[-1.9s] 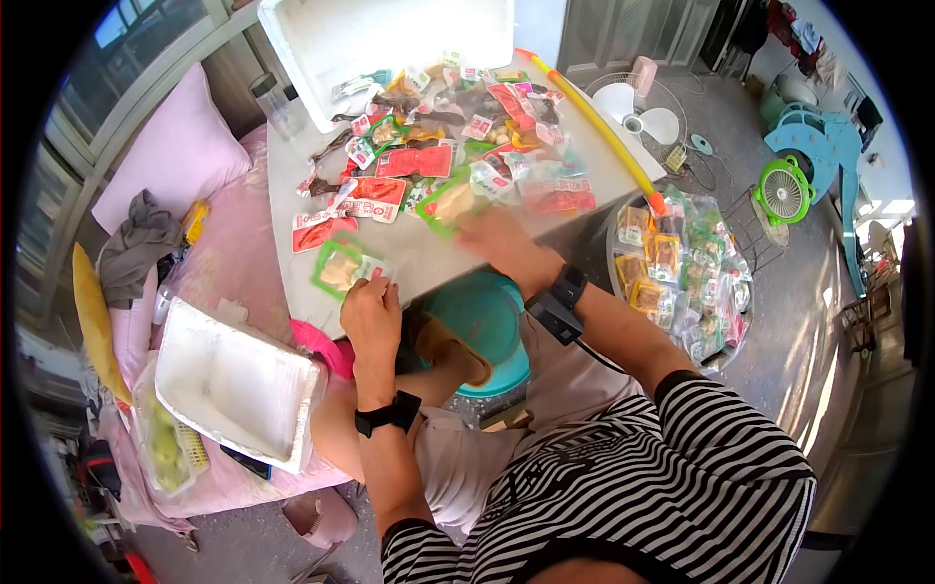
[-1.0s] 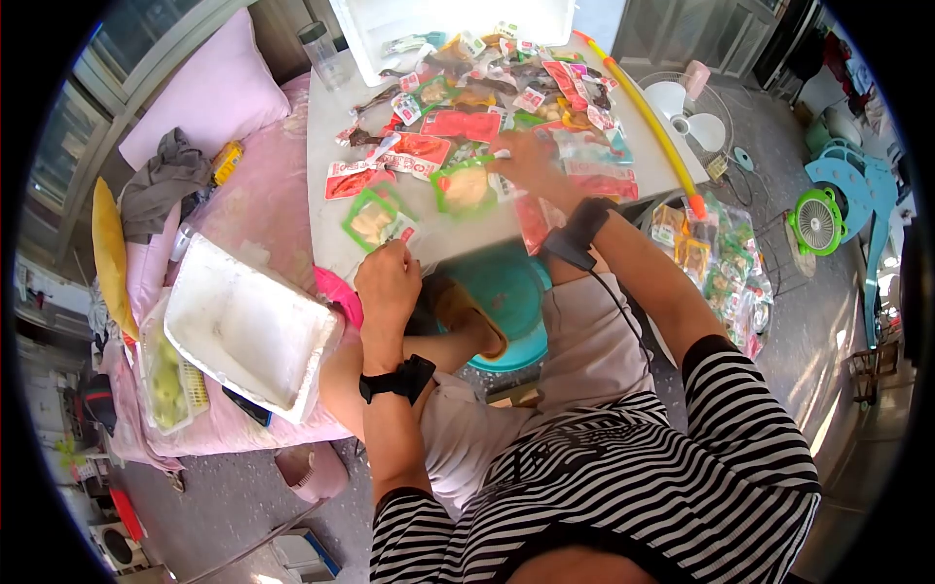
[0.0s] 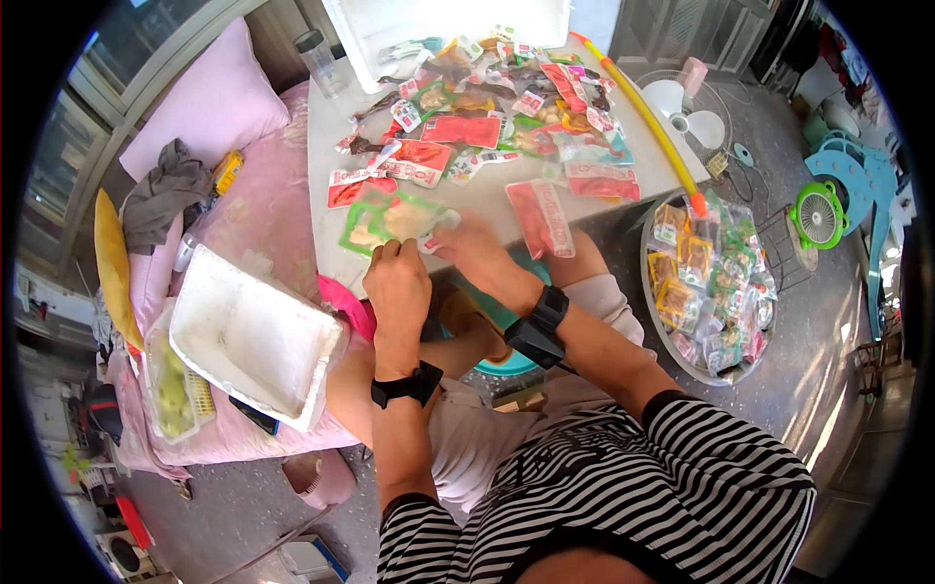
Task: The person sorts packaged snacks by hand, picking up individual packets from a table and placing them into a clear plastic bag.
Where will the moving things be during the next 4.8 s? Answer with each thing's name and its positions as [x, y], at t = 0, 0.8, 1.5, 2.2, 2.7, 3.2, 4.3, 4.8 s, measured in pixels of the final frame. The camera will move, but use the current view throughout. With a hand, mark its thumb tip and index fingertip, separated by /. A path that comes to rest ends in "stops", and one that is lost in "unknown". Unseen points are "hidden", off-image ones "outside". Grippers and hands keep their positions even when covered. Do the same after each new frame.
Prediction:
clear plastic bag: [392, 226] [380, 224] [385, 222] [434, 228] [702, 247] [770, 301] hidden hidden
green snack packet: [411, 219] [379, 215] [376, 213] hidden hidden hidden hidden hidden
left hand: [412, 257]/[413, 257] [409, 256]/[413, 245] [428, 276]/[402, 238] [434, 263]/[444, 243] [439, 255]/[426, 235] [446, 252]/[434, 238] [291, 267]/[288, 261] [282, 362]/[279, 363]
right hand: [439, 223]/[432, 215] [427, 240]/[418, 242] [466, 196]/[470, 209] [430, 228]/[420, 251] [719, 248]/[697, 239] [761, 315]/[766, 320] [629, 253]/[616, 248] [608, 260]/[595, 256]

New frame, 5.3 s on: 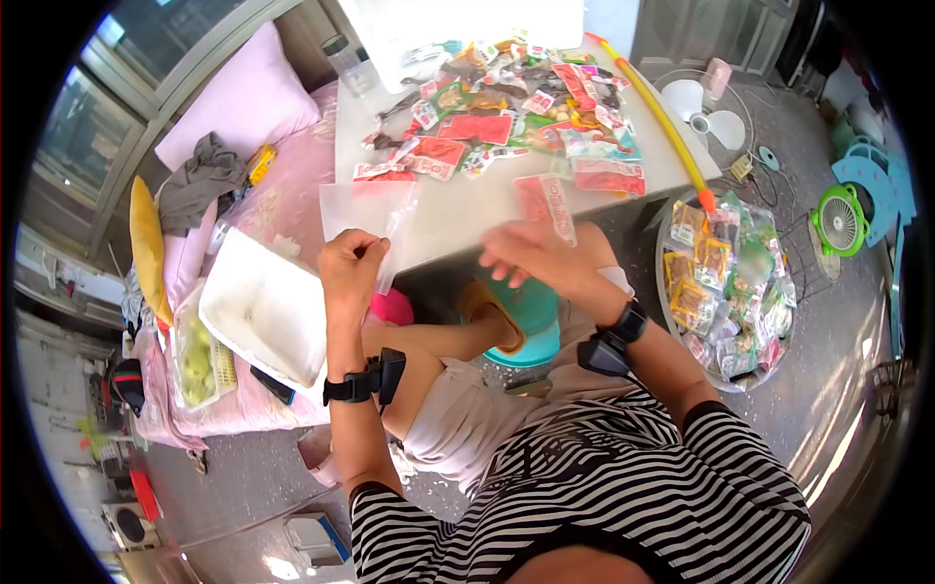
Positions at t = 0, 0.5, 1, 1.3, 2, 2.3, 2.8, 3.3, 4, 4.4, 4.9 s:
clear plastic bag: [368, 226] [445, 229] [431, 214] [420, 209] [447, 226] [452, 219] [449, 212] [446, 199] [459, 204] [453, 206] [442, 212]
red snack packet: [545, 206] [545, 206] [545, 206] [545, 206] [534, 230] [518, 260] [462, 208] [443, 193] [445, 195] [444, 197] [431, 200]
red snack packet: [608, 177] [608, 177] [608, 177] [608, 177] [608, 177] [608, 177] [608, 177] [608, 177] [608, 177] [566, 234] [473, 221]
left hand: [383, 243]/[378, 248] [469, 250]/[453, 241] [411, 227]/[410, 227] [410, 225]/[410, 221] [471, 236]/[468, 237] [480, 240]/[479, 238] [476, 234]/[475, 232] [466, 232]/[467, 230] [465, 234]/[463, 232] [471, 233]/[470, 233] [479, 236]/[477, 233]
right hand: [495, 242]/[485, 246] [458, 226]/[464, 238] [455, 231]/[481, 239] [522, 234]/[541, 239] [574, 248]/[570, 251] [545, 260]/[546, 267] [508, 244]/[499, 232] [482, 242]/[473, 230] [633, 191]/[632, 190] [615, 232]/[612, 237] [508, 231]/[503, 234]

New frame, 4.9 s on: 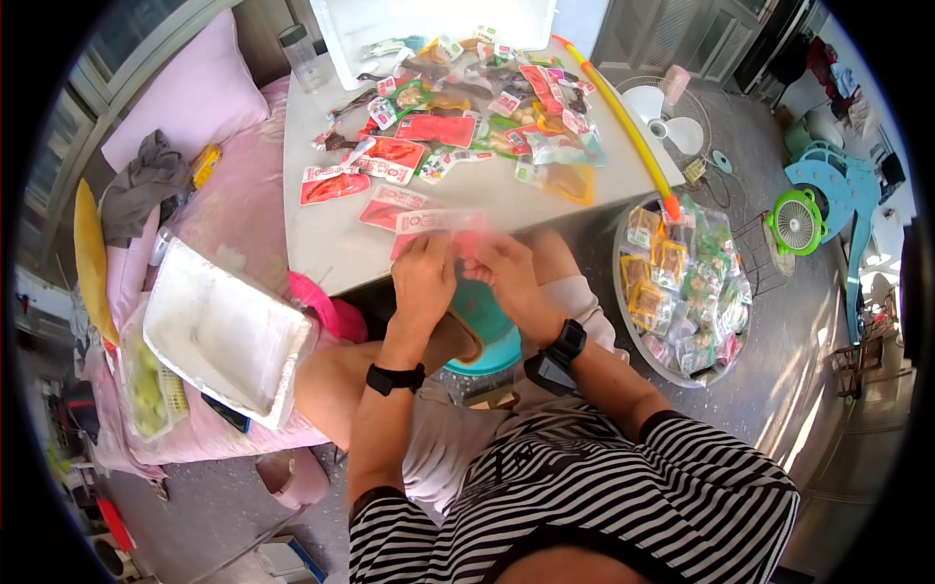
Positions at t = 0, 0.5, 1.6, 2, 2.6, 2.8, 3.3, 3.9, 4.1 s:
clear plastic bag: [406, 222] [379, 228] [380, 225] [394, 230] [396, 230] [392, 230] [389, 221] [434, 227] [455, 237]
red snack packet: [438, 231] [367, 235] [367, 234] [373, 235] [372, 239] [365, 238] [362, 233] hidden hidden
red snack packet: [392, 158] [392, 158] [436, 142] [507, 247] [415, 217] [405, 217] [391, 209] [420, 215] [438, 224]
left hand: [446, 248]/[444, 245] [422, 245]/[420, 246] [410, 242]/[410, 243] [415, 242]/[415, 241] [435, 248]/[434, 245] [426, 245]/[424, 244] [416, 243]/[414, 242] [441, 260]/[450, 237] [451, 265]/[460, 243]
right hand: [476, 242]/[470, 245] [433, 269]/[442, 277] [455, 148]/[461, 148] [556, 240]/[542, 242] [452, 232]/[441, 232] [436, 231]/[431, 240] [471, 229]/[463, 240] [465, 228]/[459, 236] [468, 243]/[455, 254]

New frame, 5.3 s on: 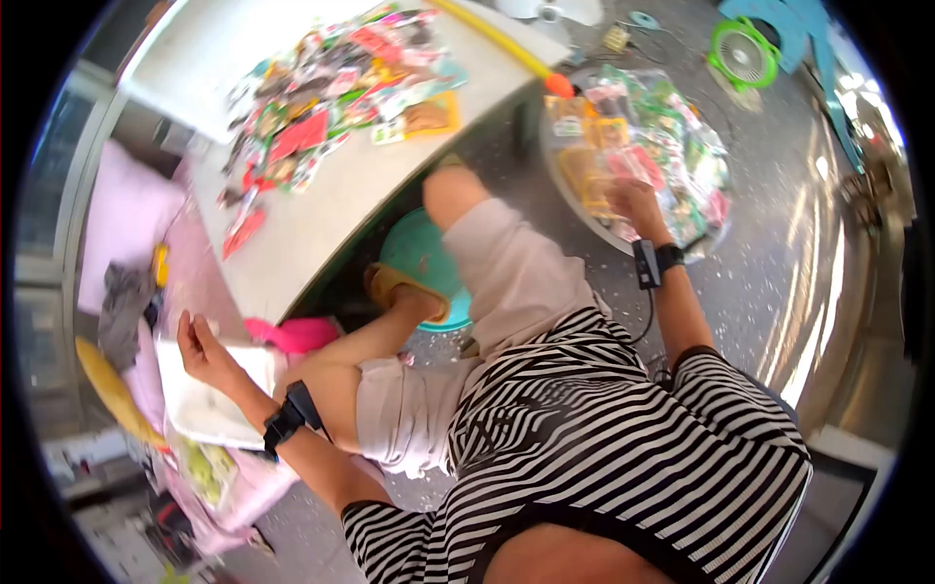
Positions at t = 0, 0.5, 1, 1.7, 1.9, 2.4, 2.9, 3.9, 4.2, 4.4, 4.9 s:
clear plastic bag: hidden hidden [201, 387] [311, 266] [308, 269] [310, 272] [266, 292] [275, 267] [273, 270] [258, 278] [276, 284]
left hand: [196, 317]/[186, 311] [260, 397]/[258, 400] [206, 382]/[210, 389] [301, 257]/[298, 267] [296, 255]/[287, 260] [302, 258]/[305, 267] [308, 259]/[290, 255] [288, 268]/[282, 260] [268, 280]/[266, 275] [280, 283]/[280, 281] [311, 278]/[312, 277]
right hand: [612, 185]/[609, 180] [503, 178]/[495, 180] [451, 180]/[443, 183] [307, 243]/[316, 250] [304, 238]/[313, 244] [285, 243]/[301, 247] [304, 232]/[323, 228] [307, 225]/[298, 223] [306, 239]/[294, 231] [276, 209]/[282, 212] [252, 214]/[265, 208]

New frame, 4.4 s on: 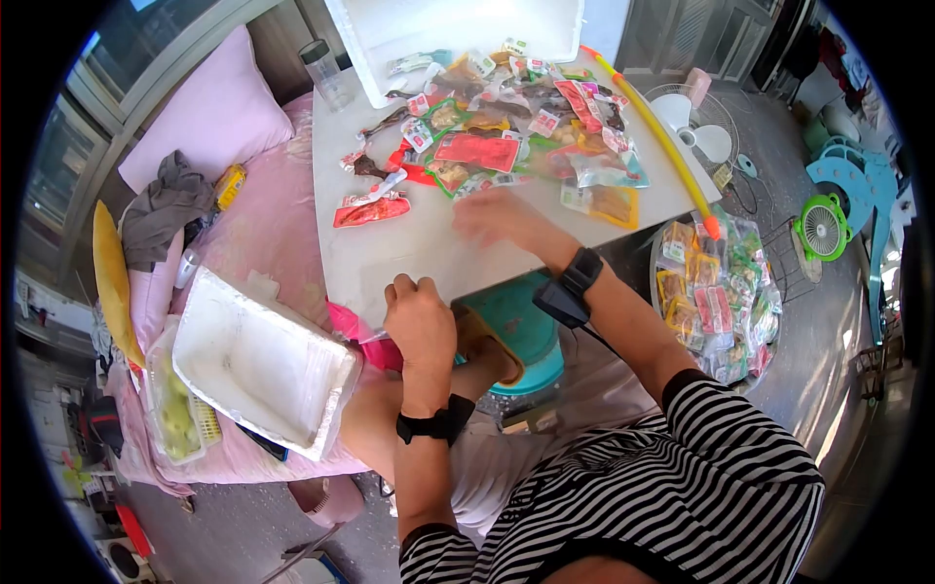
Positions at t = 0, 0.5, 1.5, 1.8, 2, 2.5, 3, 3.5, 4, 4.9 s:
clear plastic bag: [402, 274] [409, 289] [430, 271] [441, 267] [440, 270] [448, 255] [429, 250] [432, 233] [431, 242] [445, 257]
red snack packet: [371, 210] [371, 210] [548, 285] [539, 282] [539, 287] [470, 247] [428, 236] [434, 219] [436, 229] [431, 231]
red snack packet: [476, 152] [476, 152] [476, 152] [476, 152] [476, 152] [476, 152] [476, 152] [476, 152] [486, 148] [450, 254]
left hand: [426, 294]/[429, 291] [458, 303]/[458, 302] [472, 283]/[470, 279] [484, 285]/[485, 270] [484, 282]/[489, 264] [484, 276]/[490, 258] [477, 273]/[485, 254] [469, 271]/[468, 268] [477, 269]/[474, 276] [490, 273]/[489, 269]
right hand: [459, 215]/[455, 220] [395, 197]/[409, 199] [585, 280]/[595, 288] [577, 276]/[585, 284] [577, 276]/[584, 283] [512, 264]/[502, 248] [488, 271]/[477, 264] [530, 190]/[529, 201] [510, 164]/[508, 163] [496, 264]/[490, 272]

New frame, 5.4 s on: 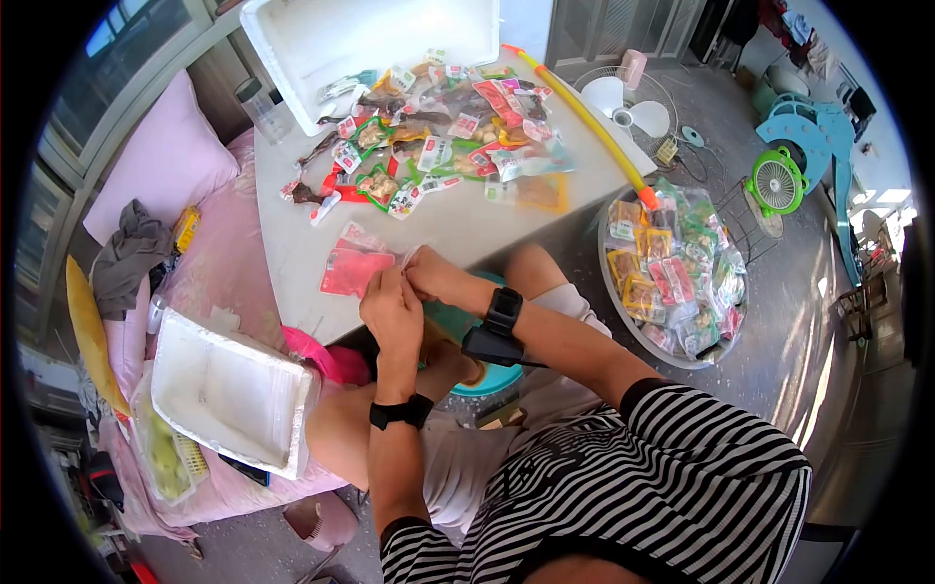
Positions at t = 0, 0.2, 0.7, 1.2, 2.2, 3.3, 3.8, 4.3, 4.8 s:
clear plastic bag: [361, 266] [362, 279] [370, 272] [362, 277] [362, 283] [358, 282] [351, 283] [356, 280] [348, 272]
red snack packet: [359, 241] [355, 254] [356, 252] [352, 252] [350, 259] hidden hidden hidden hidden
red snack packet: [356, 272] [357, 288] [358, 287] [354, 286] [356, 290] [338, 298] stops
red snack packet: hidden hidden hidden hidden [427, 198] [369, 263] [363, 265] [377, 262] [341, 256]
right hand: [401, 280]/[404, 291] [405, 284]/[409, 293] [495, 170]/[493, 168] [451, 181]/[444, 174] [450, 193]/[450, 199] [414, 263]/[412, 273] [414, 264]/[411, 274] [426, 263]/[423, 273] [389, 253]/[379, 254]

